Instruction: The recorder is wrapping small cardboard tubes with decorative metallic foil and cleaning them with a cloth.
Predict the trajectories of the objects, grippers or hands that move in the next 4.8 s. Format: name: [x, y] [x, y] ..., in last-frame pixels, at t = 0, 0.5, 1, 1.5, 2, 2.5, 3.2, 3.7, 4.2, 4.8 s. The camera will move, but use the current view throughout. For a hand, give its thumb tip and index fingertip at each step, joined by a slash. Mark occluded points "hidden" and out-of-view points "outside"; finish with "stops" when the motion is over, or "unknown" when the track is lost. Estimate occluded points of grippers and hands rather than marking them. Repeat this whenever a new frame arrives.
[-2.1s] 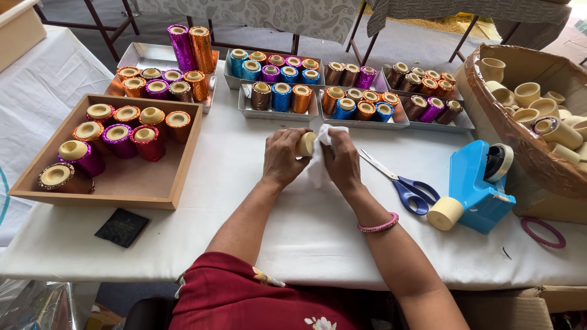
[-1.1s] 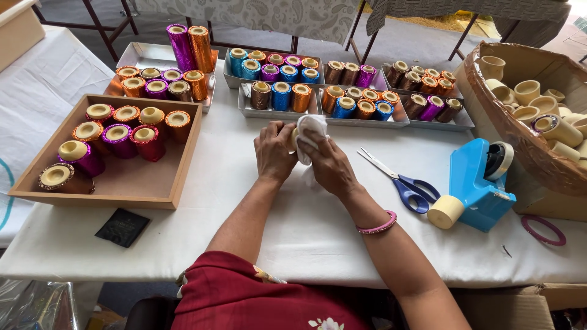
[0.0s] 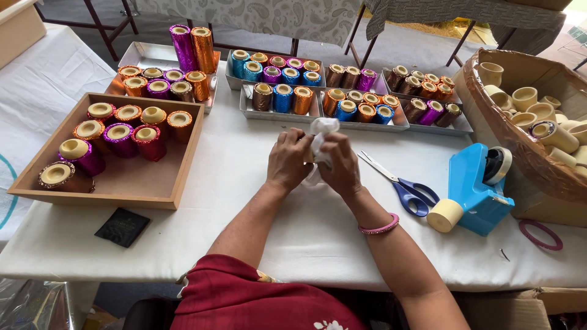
white cleaning cloth: [320, 145] [318, 150] [316, 155] [319, 154] [326, 147] [326, 151] [321, 151] [320, 153] [316, 160] [319, 154]
right hand: [319, 155]/[326, 143] [314, 162]/[315, 152] [311, 165]/[314, 158] [312, 160]/[316, 154] [317, 156]/[324, 146] [319, 157]/[324, 147] [311, 161]/[316, 151] [314, 160]/[318, 148] [311, 164]/[315, 152] [314, 158]/[318, 146]

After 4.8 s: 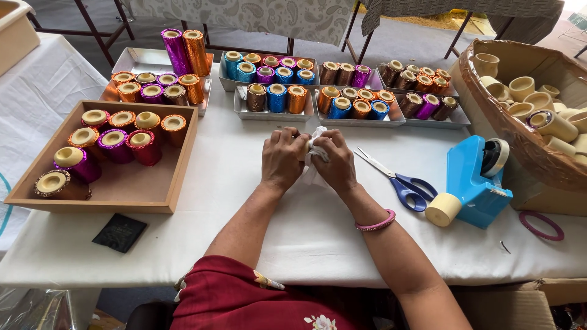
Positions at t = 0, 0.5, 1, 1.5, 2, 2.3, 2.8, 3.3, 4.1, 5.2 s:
small cream cardboard tube: [305, 148] [303, 145] [303, 145] [302, 148] [304, 149] [302, 149] [305, 147] [302, 146] [304, 148] [285, 140]
left hand: [304, 152]/[306, 135] [306, 155]/[303, 134] [305, 154]/[302, 134] [303, 153]/[304, 136] [304, 152]/[305, 136] [302, 154]/[305, 137] [304, 154]/[305, 137] [302, 156]/[303, 137] [306, 152]/[307, 136] [301, 131]/[288, 133]

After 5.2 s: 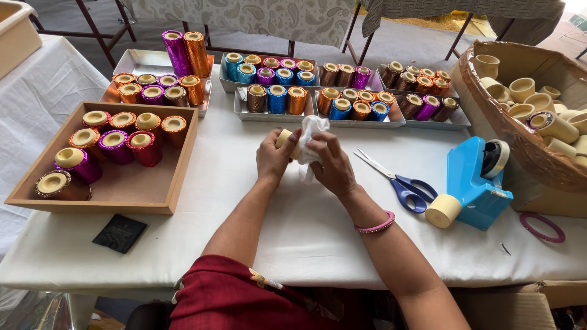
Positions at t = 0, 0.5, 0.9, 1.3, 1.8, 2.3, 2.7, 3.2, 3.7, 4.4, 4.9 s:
small cream cardboard tube: [285, 140] [304, 145] [296, 150] [293, 152] [299, 153] [304, 151] [303, 152] [304, 151] [307, 140] [301, 153] [304, 149]
white cleaning cloth: [310, 143] [312, 171] [312, 165] [307, 146] [312, 153] [313, 179] [314, 170] [313, 176] [315, 166] [309, 178] [309, 178]
left hand: [301, 132]/[289, 133] [309, 137]/[299, 133] [292, 128]/[292, 142] [287, 129]/[292, 144] [294, 131]/[294, 140] [296, 131]/[298, 140] [295, 131]/[299, 142] [295, 130]/[298, 141] [314, 148]/[304, 130] [295, 132]/[293, 139] [303, 136]/[299, 137]
right hand: [309, 157]/[311, 143] [309, 150]/[311, 146] [306, 162]/[309, 150] [311, 156]/[304, 143] [312, 157]/[310, 142] [313, 152]/[310, 143] [314, 153]/[312, 140] [313, 153]/[314, 141] [327, 141]/[318, 135] [313, 155]/[305, 138] [316, 151]/[310, 139]

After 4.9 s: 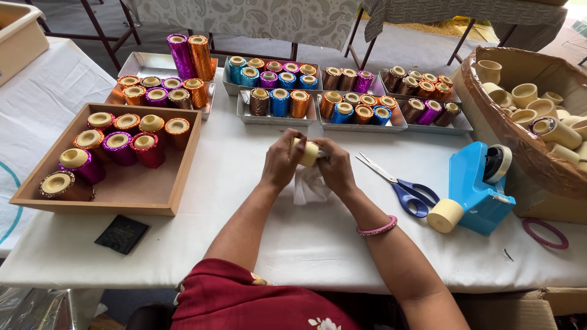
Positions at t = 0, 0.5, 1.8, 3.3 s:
small cream cardboard tube: [305, 152] [303, 145] [300, 140] [292, 141]
white cleaning cloth: [310, 181] [315, 159] [313, 162] [314, 164]
left hand: [304, 139]/[301, 140] [310, 159]/[306, 130] [304, 150]/[296, 127] [303, 152]/[291, 128]

